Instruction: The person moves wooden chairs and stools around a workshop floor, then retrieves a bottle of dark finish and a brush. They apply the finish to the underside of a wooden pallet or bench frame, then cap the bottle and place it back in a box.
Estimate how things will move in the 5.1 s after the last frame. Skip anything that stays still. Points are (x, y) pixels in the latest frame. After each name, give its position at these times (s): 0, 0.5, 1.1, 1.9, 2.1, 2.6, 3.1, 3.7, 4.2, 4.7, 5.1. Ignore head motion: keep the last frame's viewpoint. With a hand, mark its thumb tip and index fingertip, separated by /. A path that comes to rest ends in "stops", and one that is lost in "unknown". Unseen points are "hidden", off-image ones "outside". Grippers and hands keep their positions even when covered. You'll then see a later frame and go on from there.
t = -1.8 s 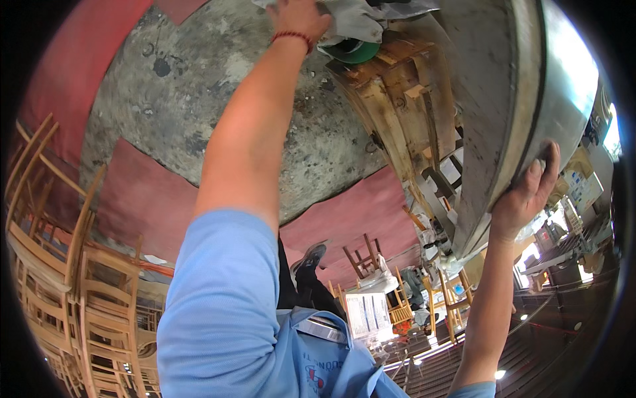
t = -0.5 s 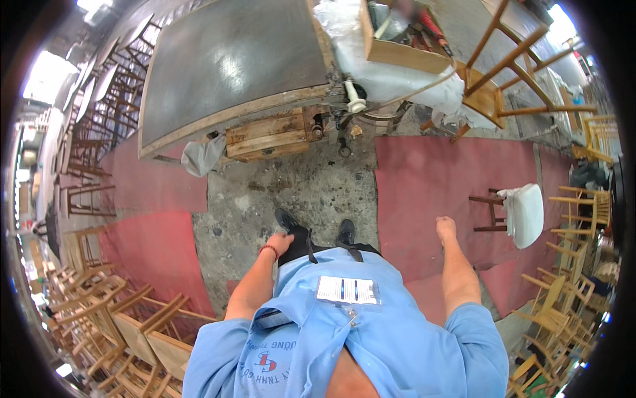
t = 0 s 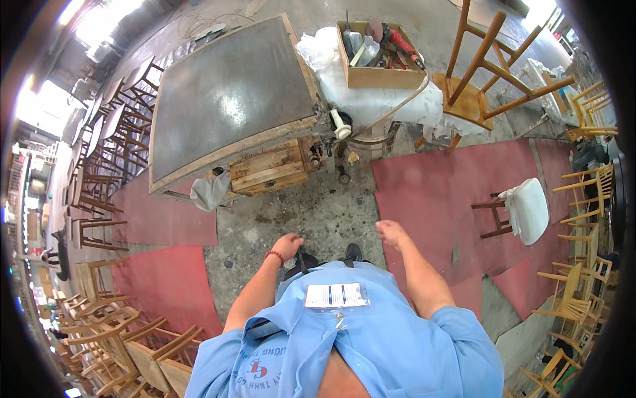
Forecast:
left hand: (301, 240)/(298, 238) (282, 274)/(280, 274) (298, 256)/(295, 254) (294, 252)/(292, 252) (287, 267)/(286, 265) (258, 301)/(261, 301) (203, 270)/(207, 267) (186, 296)/(192, 298) (120, 285)/(125, 287) (144, 288)/(149, 289) (114, 276)/(119, 278)
right hand: (375, 224)/(376, 225) (383, 254)/(387, 256) (388, 243)/(390, 243) (385, 240)/(383, 240) (366, 223)/(366, 224) (297, 234)/(301, 235) (255, 235)/(265, 232) (132, 209)/(136, 210) (133, 221)/(138, 220) (97, 230)/(104, 232) (94, 235)/(99, 237)

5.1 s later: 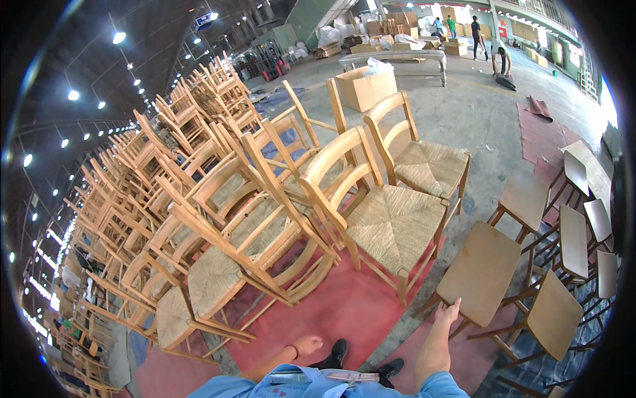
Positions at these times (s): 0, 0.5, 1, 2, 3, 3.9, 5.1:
brown wooden bar stool: (476, 277) (446, 339) outside hidden hidden hidden hidden
left hand: (321, 344)/(320, 341) (379, 310)/(379, 305) (394, 380)/(394, 378) unknown
right hand: (461, 298)/(456, 297) (421, 379)/(423, 378) outside unknown

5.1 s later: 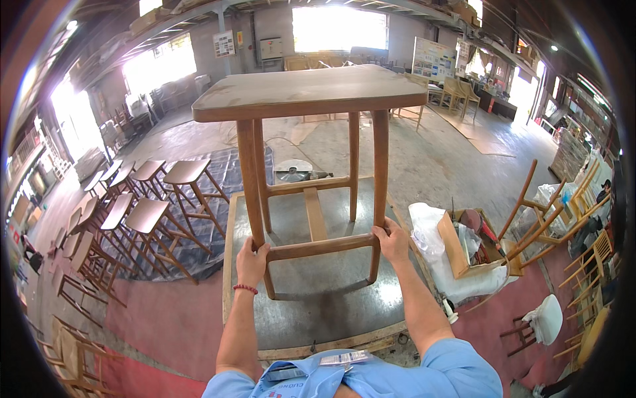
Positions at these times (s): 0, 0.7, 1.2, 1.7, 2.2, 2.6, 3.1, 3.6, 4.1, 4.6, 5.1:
brown wooden bar stool: (312, 179) (292, 178) (285, 194) (314, 188) (334, 166) (334, 157) (322, 145) (281, 177) (282, 171) (317, 227) (427, 358)
left hand: (267, 246)/(259, 242) (258, 234)/(251, 239) (250, 238)/(244, 242) (261, 218)/(257, 222) (276, 177)/(273, 179) (278, 166)/(275, 167) (274, 167)/(270, 169) (219, 153)/(219, 155) (204, 131)/(198, 147) (220, 290)/(201, 281) (288, 343)/(311, 329)
right hand: (374, 229)/(378, 222) (386, 353)/(386, 357) (441, 340)/(435, 340) (420, 329)/(417, 330) (346, 257)/(350, 262) (344, 242)/(347, 246) (346, 235)/(349, 239) (378, 296)/(389, 289) (412, 337)/(429, 329) (418, 331)/(410, 322) (482, 388)/(458, 373)

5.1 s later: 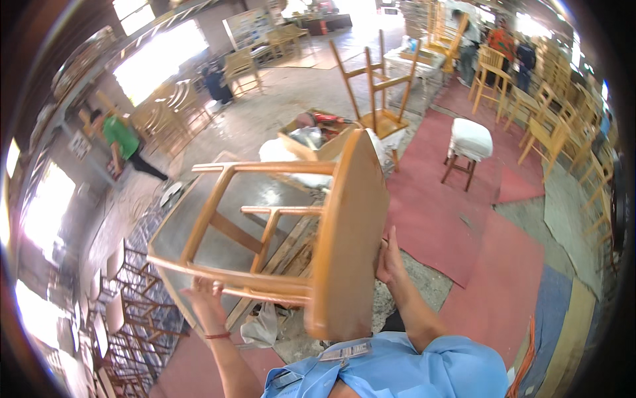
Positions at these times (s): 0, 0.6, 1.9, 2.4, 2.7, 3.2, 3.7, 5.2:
brown wooden bar stool: (293, 234) (447, 171) (481, 106) stops
left hand: (190, 288)/(204, 272) (444, 64)/(443, 68) (461, 75)/(459, 75) (465, 81)/(459, 78) (431, 63)/(426, 63) (418, 233)/(415, 240) (452, 288)/(451, 293) outside
right hand: (394, 225)/(363, 230) (485, 242)/(471, 249) (508, 112)/(509, 113) (506, 124)/(506, 122) (496, 164)/(498, 169) (450, 144)/(451, 153) (402, 190)/(402, 192) (218, 368)/(224, 366)

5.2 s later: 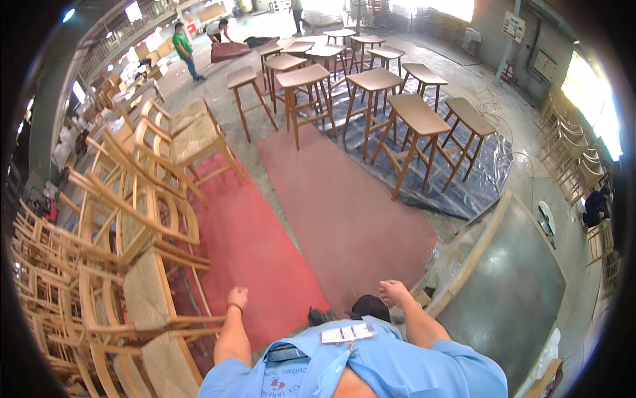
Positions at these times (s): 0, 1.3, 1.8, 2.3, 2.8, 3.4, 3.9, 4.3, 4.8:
brown wooden bar stool: (410, 137) (398, 159) (397, 188) (473, 148) (563, 320) hidden hidden (590, 282) (587, 270)
left hand: (244, 292)/(245, 296) (351, 140)/(346, 139) (377, 155)/(379, 158) (429, 113)/(437, 115) (548, 232)/(553, 230) (597, 251)/(602, 230) unknown
right hand: (381, 281)/(380, 284) (393, 196)/(396, 200) (404, 226)/(393, 236) (481, 253)/(470, 236) outside/(513, 396) unknown

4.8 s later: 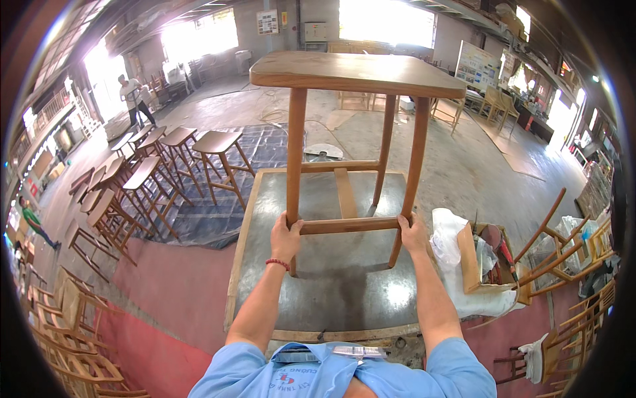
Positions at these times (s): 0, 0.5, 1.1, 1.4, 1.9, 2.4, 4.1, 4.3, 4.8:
brown wooden bar stool: (350, 154) (349, 157) (349, 156) (346, 159) (345, 163) (341, 173) (353, 159) (353, 155) (348, 155)
left hand: (299, 221)/(292, 215) (297, 219)/(289, 213) (298, 220)/(289, 214) (296, 220)/(287, 214) (294, 219)/(286, 211) (292, 219)/(285, 211) (252, 89)/(254, 70) (253, 87)/(254, 66) (238, 101)/(229, 81)
right hand: (400, 216)/(404, 213) (400, 213)/(404, 208) (400, 213)/(406, 207) (399, 240)/(409, 234) (404, 307)/(410, 305) (393, 345)/(394, 350) (394, 360)/(393, 366) (387, 346)/(388, 354) (456, 73)/(452, 95)

